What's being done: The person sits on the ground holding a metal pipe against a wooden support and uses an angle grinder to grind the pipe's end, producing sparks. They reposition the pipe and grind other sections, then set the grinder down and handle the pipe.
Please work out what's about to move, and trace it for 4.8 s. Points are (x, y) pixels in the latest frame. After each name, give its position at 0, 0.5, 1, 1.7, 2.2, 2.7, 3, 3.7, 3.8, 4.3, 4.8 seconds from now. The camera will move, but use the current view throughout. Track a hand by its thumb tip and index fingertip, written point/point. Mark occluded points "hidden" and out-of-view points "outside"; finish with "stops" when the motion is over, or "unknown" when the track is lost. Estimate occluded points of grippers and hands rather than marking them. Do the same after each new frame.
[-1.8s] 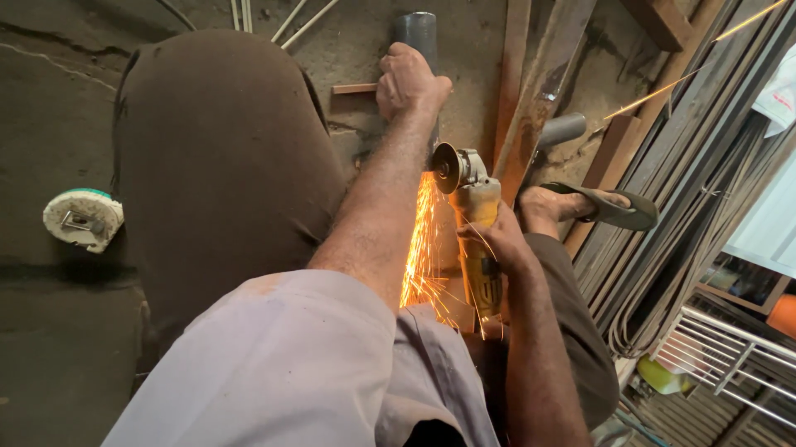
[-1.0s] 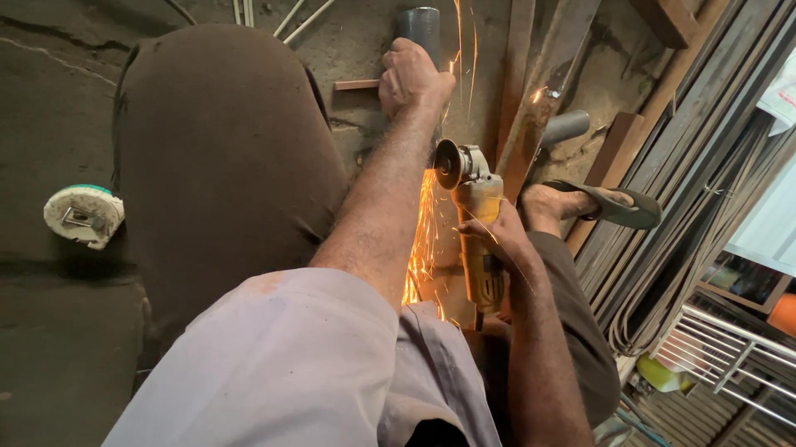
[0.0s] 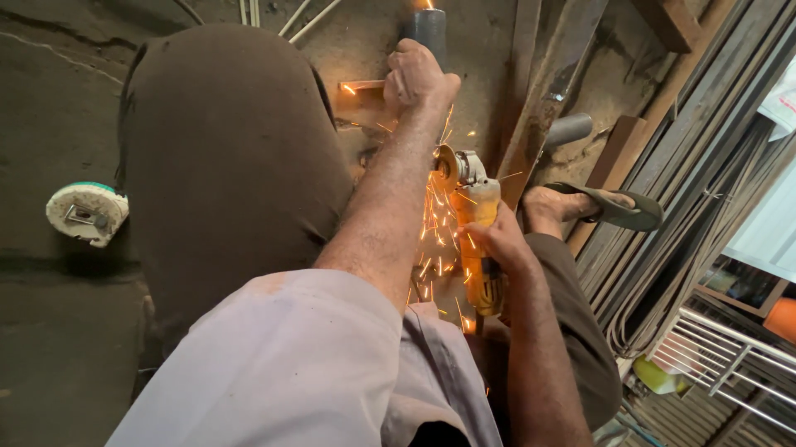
yellow angle grinder: (479, 231) (480, 230) (483, 222) (479, 228) (478, 228) (479, 227) (478, 226) (482, 221) (482, 221) (483, 231) (504, 240)
left hand: (448, 78)/(409, 48) (448, 79)/(409, 52) (449, 79)/(408, 51) (450, 77)/(409, 50) (449, 79)/(409, 53) (450, 79)/(409, 53) (449, 76)/(408, 48) (449, 78)/(410, 53) (448, 79)/(411, 54) (448, 80)/(412, 56) (451, 88)/(433, 12)
right hand: (463, 226)/(469, 200) (466, 227)/(470, 199) (470, 219)/(475, 191) (467, 222)/(468, 197) (462, 223)/(471, 198) (464, 223)/(469, 196) (467, 221)/(467, 194) (468, 220)/(472, 194) (470, 221)/(474, 195) (472, 229)/(473, 203) (495, 233)/(500, 212)

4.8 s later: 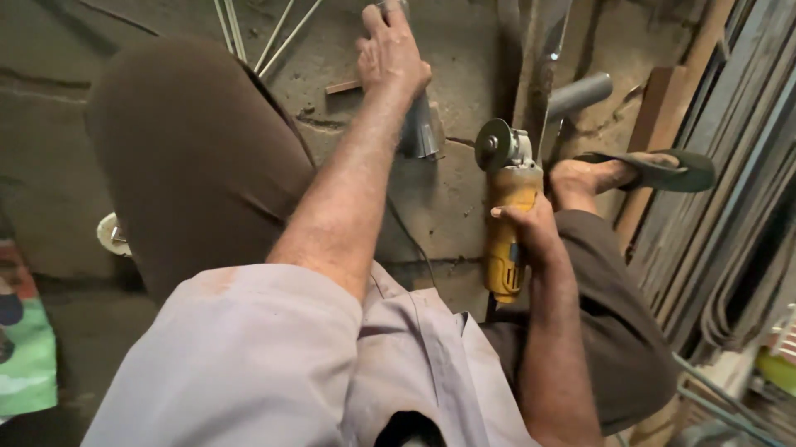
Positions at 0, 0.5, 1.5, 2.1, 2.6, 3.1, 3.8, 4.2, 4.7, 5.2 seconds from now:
yellow angle grinder: (510, 214) (508, 223) (497, 221) (501, 222) (485, 219) (461, 194) (460, 182) stops
short gray metal pipe with slotted end: (409, 78) (406, 84) (388, 117) (378, 111) (362, 116) stops
left hand: (420, 66)/outside (418, 76)/(422, 68) (380, 125)/(382, 98) (379, 128)/(383, 98) (369, 123)/(368, 108) (358, 115)/(362, 117) (356, 121)/(358, 117) stops
right hand: (497, 208)/(502, 186) (495, 220)/(502, 199) (482, 218)/(492, 196) (488, 218)/(497, 201) (472, 219)/(481, 193) (449, 189)/(452, 168) (443, 180)/(448, 157) stops

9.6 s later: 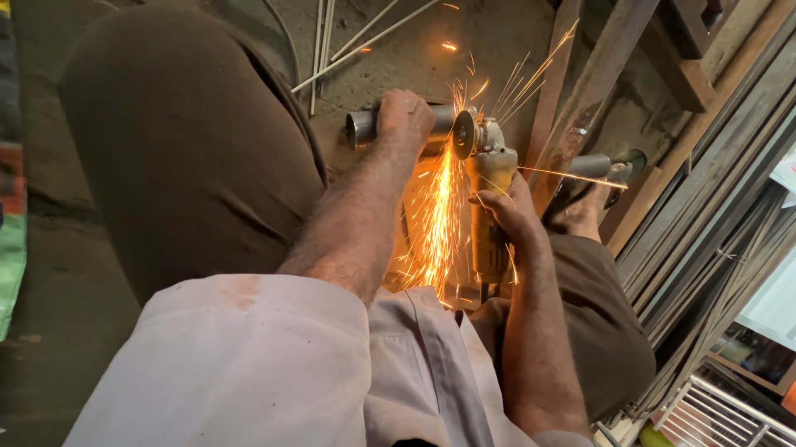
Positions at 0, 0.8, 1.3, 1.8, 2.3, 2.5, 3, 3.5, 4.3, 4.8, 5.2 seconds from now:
yellow angle grinder: (490, 197) (491, 197) (490, 197) (491, 197) (496, 203) (501, 212) (489, 226) (502, 234) (498, 249) stops
short gray metal pipe with slotted end: (409, 123) (409, 122) (409, 122) (409, 122) (413, 123) (415, 122) (414, 124) (413, 117) (438, 132) stops
left hand: (414, 127)/(415, 120) (410, 130)/(409, 120) (411, 126)/(411, 116) (413, 125)/(412, 116) (417, 124)/(419, 120) (416, 124)/(419, 120) (418, 124)/(420, 122) (414, 136)/(426, 115) (449, 135)/(452, 131) (451, 130)/(455, 126) (453, 126)/(458, 120)
right hand: (477, 194)/(487, 171) (479, 191)/(486, 171) (478, 193)/(488, 171) (478, 190)/(485, 168) (484, 198)/(490, 180) (490, 205)/(491, 189) (476, 222)/(484, 204) (491, 232)/(498, 213) (487, 250)/(496, 223) stops

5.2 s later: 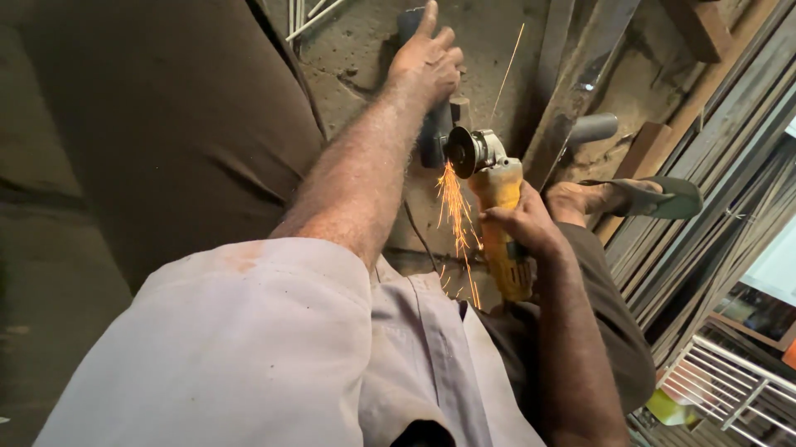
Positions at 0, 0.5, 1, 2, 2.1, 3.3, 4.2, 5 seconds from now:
yellow angle grinder: (499, 211) (498, 213) (497, 210) (512, 210) (512, 210) (583, 225) (619, 335) (632, 247)
left hand: (444, 81)/(449, 75) (445, 76)/(450, 67) (440, 79)/(448, 68) (447, 71)/(458, 58) (451, 68)/(459, 57) (512, 288)/(543, 246) (519, 381)/(573, 306) (584, 292)/(591, 246)
right hand: (486, 213)/(489, 183) (484, 217)/(487, 185) (486, 212)/(488, 177) (505, 207)/(504, 187) (508, 208)/(504, 191) (593, 204)/(569, 185) (631, 329)/(599, 291) (658, 291)/(677, 263)

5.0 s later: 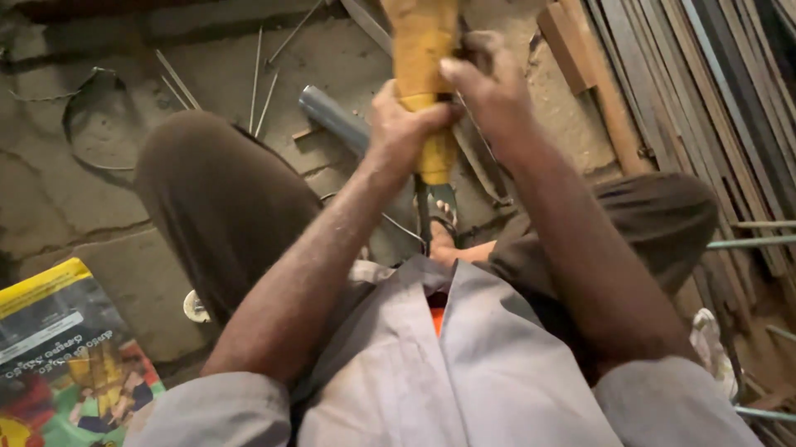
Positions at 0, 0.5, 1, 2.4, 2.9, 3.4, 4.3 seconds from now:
yellow angle grinder: (424, 60) (264, 75) (265, 91) (130, 79) (128, 83) (91, 80) (81, 147)
left hand: (451, 109)/(436, 87) (295, 92)/(294, 94) (293, 99)/(292, 101) (155, 71)/(157, 75) (146, 69)/(147, 73) (113, 58)/(112, 64) (124, 122)/(119, 151)

